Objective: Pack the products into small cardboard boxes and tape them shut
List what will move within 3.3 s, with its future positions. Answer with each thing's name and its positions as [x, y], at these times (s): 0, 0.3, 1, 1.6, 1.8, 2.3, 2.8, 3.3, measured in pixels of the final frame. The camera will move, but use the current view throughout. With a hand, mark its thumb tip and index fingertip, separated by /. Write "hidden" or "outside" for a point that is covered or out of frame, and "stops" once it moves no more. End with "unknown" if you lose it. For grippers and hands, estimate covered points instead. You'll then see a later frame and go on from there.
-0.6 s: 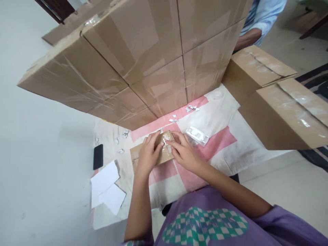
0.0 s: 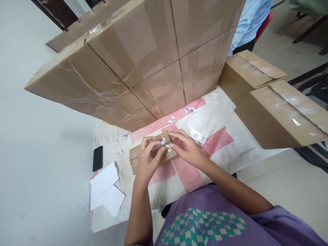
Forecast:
small white piece of tape: [163, 141] [170, 149] [151, 147] [148, 145] [148, 144] [148, 143] [148, 145] hidden
left hand: [163, 148]/[162, 145] [169, 152]/[169, 152] [150, 148]/[151, 153] [147, 147]/[147, 151] [146, 146]/[147, 150] [146, 146]/[148, 150] [145, 148]/[148, 150] [146, 145]/[142, 139]
right hand: [171, 144]/[166, 134] [175, 149]/[168, 150] [194, 126]/[193, 130] [193, 107]/[192, 108] [191, 109]/[191, 107] [191, 109]/[191, 105] [187, 108]/[185, 109] [182, 137]/[181, 141]

